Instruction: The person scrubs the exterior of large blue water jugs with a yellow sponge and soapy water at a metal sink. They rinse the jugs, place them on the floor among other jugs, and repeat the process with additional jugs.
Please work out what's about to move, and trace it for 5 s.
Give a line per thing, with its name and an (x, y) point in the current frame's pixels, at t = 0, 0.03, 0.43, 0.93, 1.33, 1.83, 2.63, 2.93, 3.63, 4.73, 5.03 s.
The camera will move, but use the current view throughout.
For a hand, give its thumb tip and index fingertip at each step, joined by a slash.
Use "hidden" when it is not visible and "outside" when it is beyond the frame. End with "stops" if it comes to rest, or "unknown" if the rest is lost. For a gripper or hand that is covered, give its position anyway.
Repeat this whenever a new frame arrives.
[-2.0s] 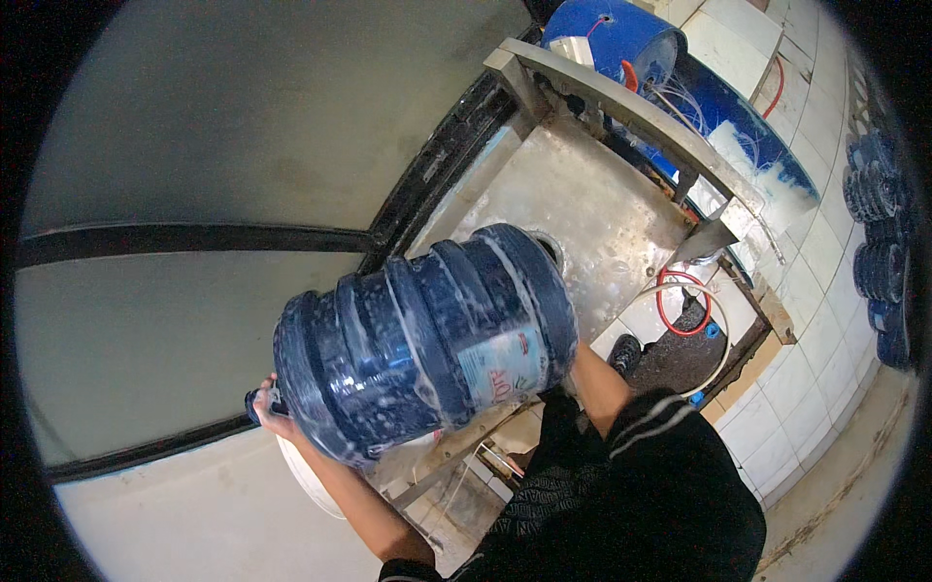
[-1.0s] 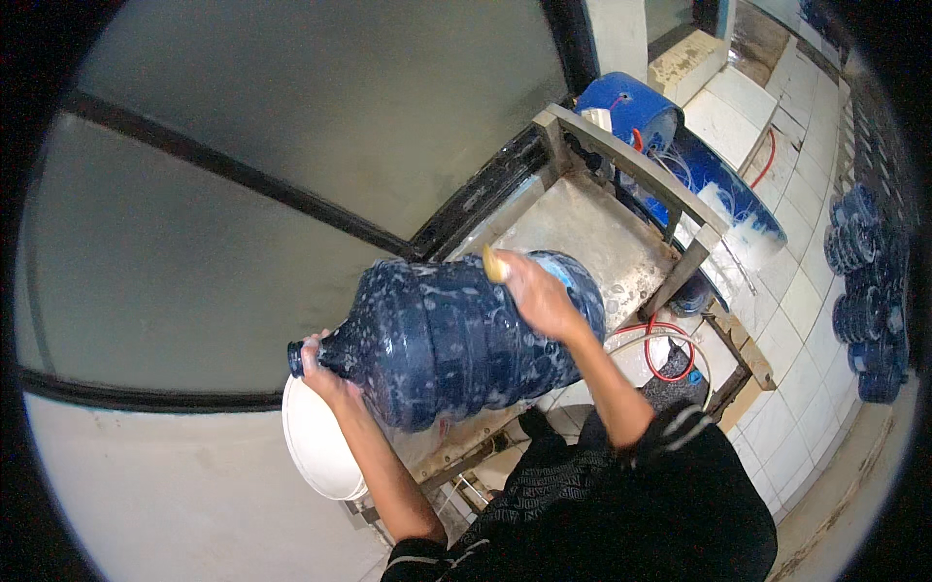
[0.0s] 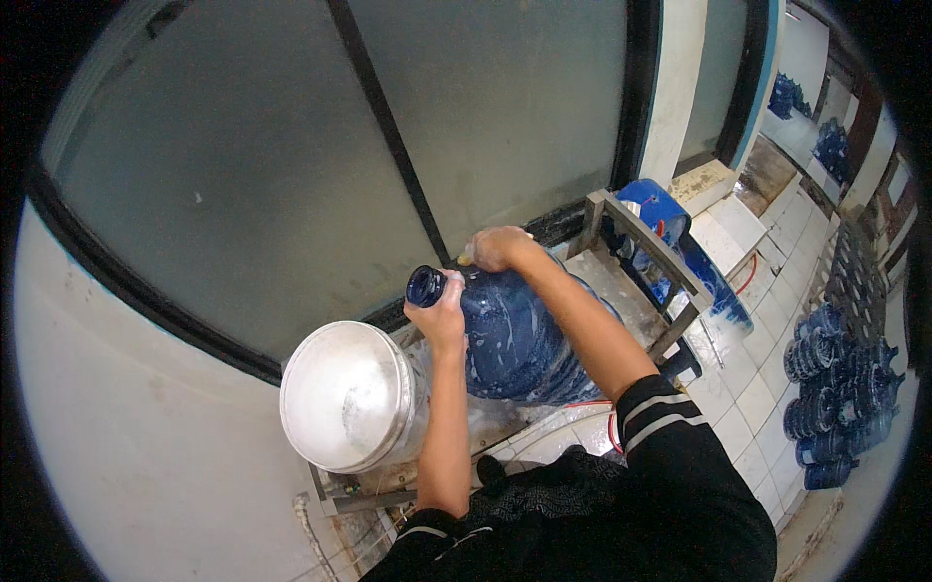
blue water jug with label: (517, 338) (517, 337) (501, 312) (487, 314) (498, 318) (495, 325) (472, 332) (473, 350) (477, 362) (508, 322) (504, 322)
yellow sponge: (466, 256) (463, 257) (524, 314) (519, 345) (544, 255) (558, 265) (577, 326) (587, 337) (580, 307) (572, 318) (543, 288)
left hand: (451, 277)/(446, 277) (453, 275)/(448, 275) (420, 273)/(418, 274) (389, 293)/(386, 297) (394, 296)/(392, 294) (382, 301)/(376, 297) (345, 318)/(347, 317) (336, 325)/(338, 324) (336, 306)/(346, 303) (384, 283)/(382, 282) (391, 285)/(392, 285)
right hand: (475, 261)/(478, 258) (474, 261)/(477, 257) (517, 334)/(531, 298) (517, 356)/(528, 328) (545, 263)/(554, 259) (562, 273)/(559, 258) (578, 326)/(583, 317) (596, 326)/(585, 316) (586, 316)/(581, 303) (568, 342)/(567, 321) (538, 262)/(530, 249)

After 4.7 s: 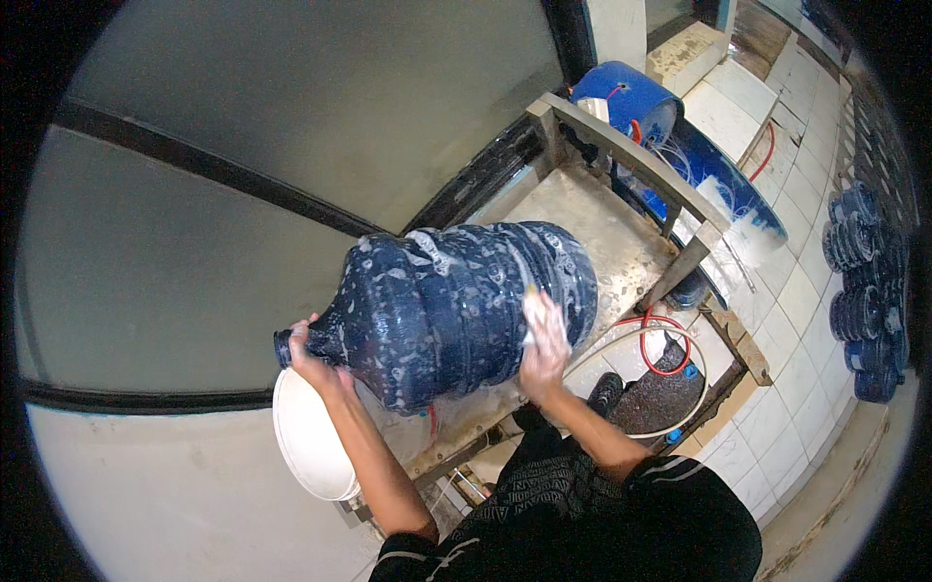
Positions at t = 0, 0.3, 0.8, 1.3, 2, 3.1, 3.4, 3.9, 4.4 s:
blue water jug with label: (459, 313) (449, 321) (440, 323) (436, 330) (431, 314) (450, 318) (445, 310) (452, 337) (452, 350)
yellow sponge: (532, 298) (476, 276) (372, 237) (352, 245) (444, 242) (538, 223) (561, 339) hidden hidden
left hand: (302, 327)/(303, 324) (307, 328)/(310, 325) (316, 338)/(316, 331) (330, 327)/(327, 325) (318, 333)/(321, 329) (309, 349)/(315, 342) (299, 361)/(305, 356) (289, 371)/(295, 363) (288, 377)/(293, 371)
right hand: (532, 330)/(524, 305) (463, 242)/(453, 224) (388, 247)/(384, 226) (360, 271)/(359, 253) (446, 230)/(445, 213) (531, 239)/(539, 220) (563, 338)/(570, 319) (550, 305)/(535, 297) (549, 307)/(533, 305)

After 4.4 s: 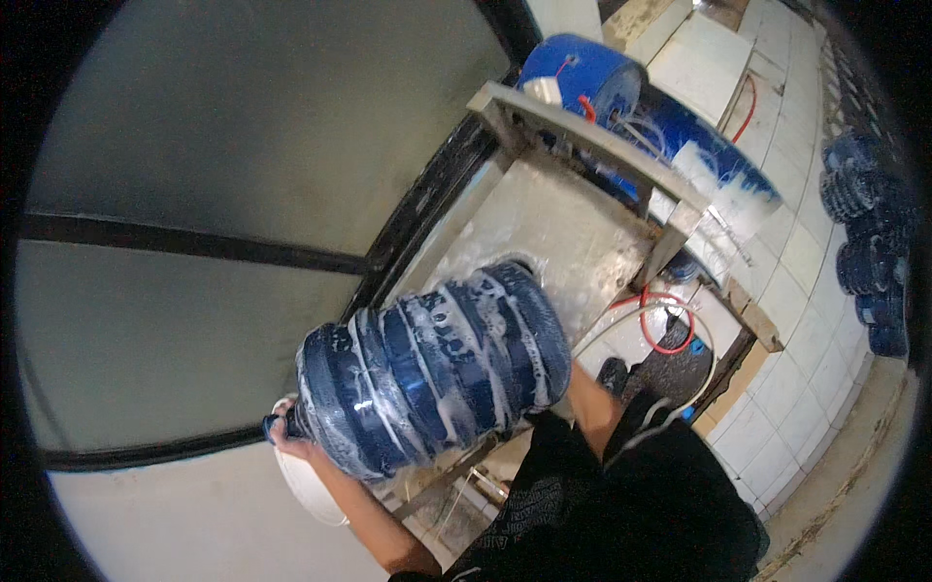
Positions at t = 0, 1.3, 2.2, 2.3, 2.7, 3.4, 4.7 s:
blue water jug with label: (430, 371) (381, 351) (375, 337) (375, 333) (381, 332) (401, 348) (354, 426)
yellow sponge: hidden (473, 341) (492, 250) (503, 328) (548, 262) hidden (364, 297)
left hand: (275, 421)/(280, 414) (267, 316)/(269, 316) (259, 319)/(266, 318) (258, 326)/(266, 325) (251, 333)/(256, 331) (247, 353)/(248, 349) (352, 377)/(352, 338)
right hand: (525, 313)/(509, 311) (432, 403)/(426, 383) (457, 312)/(466, 290) (462, 362)/(478, 340) (514, 301)/(526, 286) (516, 354)/(504, 354) (338, 382)/(333, 362)

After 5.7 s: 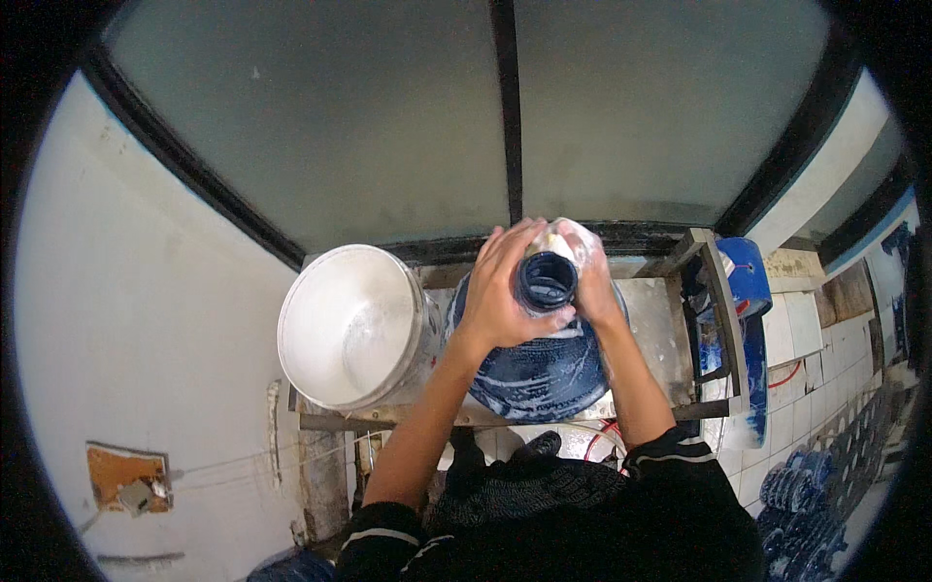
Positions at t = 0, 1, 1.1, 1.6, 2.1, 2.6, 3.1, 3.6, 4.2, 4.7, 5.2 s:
blue water jug with label: (539, 346) (490, 350) (490, 350) (536, 353) (637, 535) outside outside (794, 564) (805, 533) (782, 516) (775, 505)
yellow sponge: (562, 239) (376, 322) (363, 336) (363, 336) hidden hidden hidden hidden hidden hidden hidden
left hand: (566, 312)/(542, 227) (416, 433)/(416, 408) (398, 431)/(402, 407) (437, 434)/(448, 405) (575, 493)/(582, 457) outside outside outside/(803, 574) (816, 535)/(826, 517) (779, 526)/(788, 512) (772, 513)/(779, 496)
right hand: (564, 239)/(552, 224) (341, 360)/(340, 322) (370, 334)/(379, 286) (546, 301)/(594, 279) (675, 576)/(696, 574) outside outside outside outside outside outside

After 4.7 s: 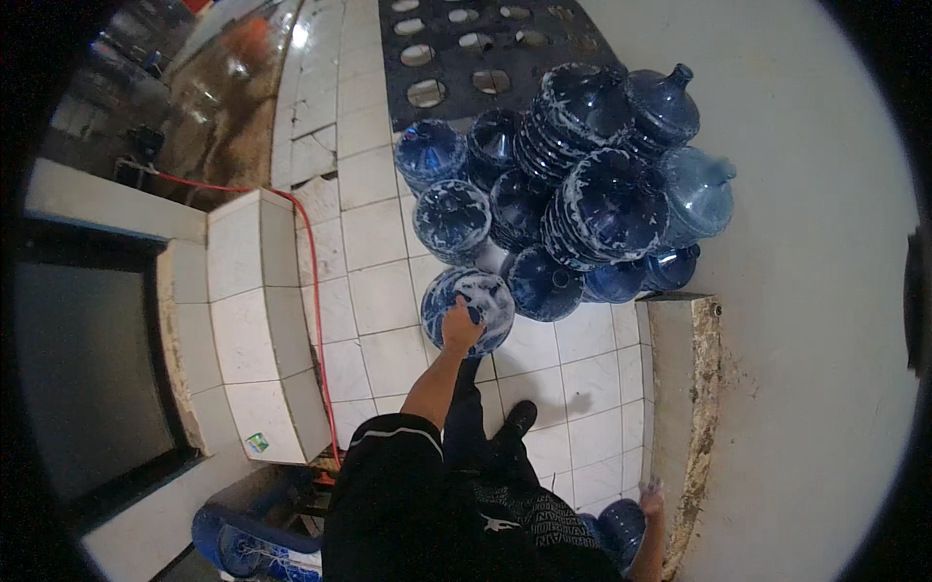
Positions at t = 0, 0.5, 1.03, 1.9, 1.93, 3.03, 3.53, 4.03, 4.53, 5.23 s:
blue water jug with label: (467, 310) (460, 289) (482, 300) hidden hidden hidden hidden hidden hidden hidden
blue water jug: (623, 524) (623, 524) (623, 524) (623, 524) (623, 524) (632, 524) (653, 581) outside outside outside
left hand: (483, 321)/(460, 299) (470, 299)/(445, 283) (494, 312)/(474, 290) (653, 525)/(665, 519) (654, 528)/(666, 522) (634, 535)/(642, 535) outside outside outside outside
right hand: (640, 485)/(651, 474) (612, 566)/(617, 562) (539, 555)/(545, 552) (458, 558)/(456, 554) (468, 563)/(466, 559) outside (493, 552)/(487, 551) (439, 496)/(435, 493) outside outside

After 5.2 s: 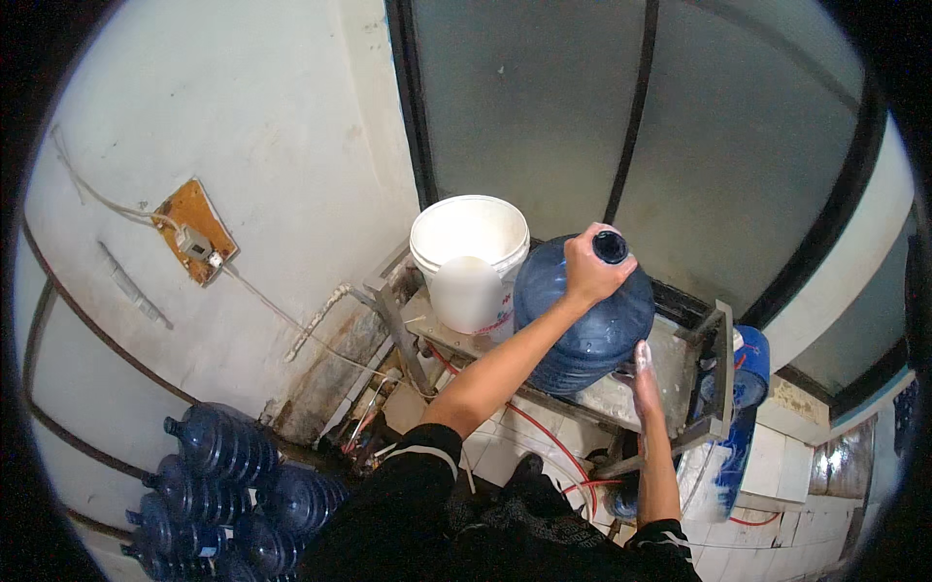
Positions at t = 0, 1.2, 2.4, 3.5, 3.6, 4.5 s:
yellow sponge: hidden (457, 275) (503, 288) (671, 209) (669, 229) (624, 234)
white plastic bucket: (469, 262) (472, 253) (491, 259) (471, 242) stops
blue water jug: (582, 313) (562, 247) (562, 247) (586, 271) (589, 274) (598, 274)
left hand: (629, 251)/(616, 239) (440, 225)/(433, 207) (441, 234)/(442, 222) (605, 236)/(603, 217) (629, 240)/(623, 223) (621, 240)/(610, 231)
right hand: (643, 341)/(634, 337) (472, 262)/(473, 259) (493, 286)/(500, 292) (672, 204)/(689, 200) (665, 233)/(681, 228) (629, 237)/(629, 236)

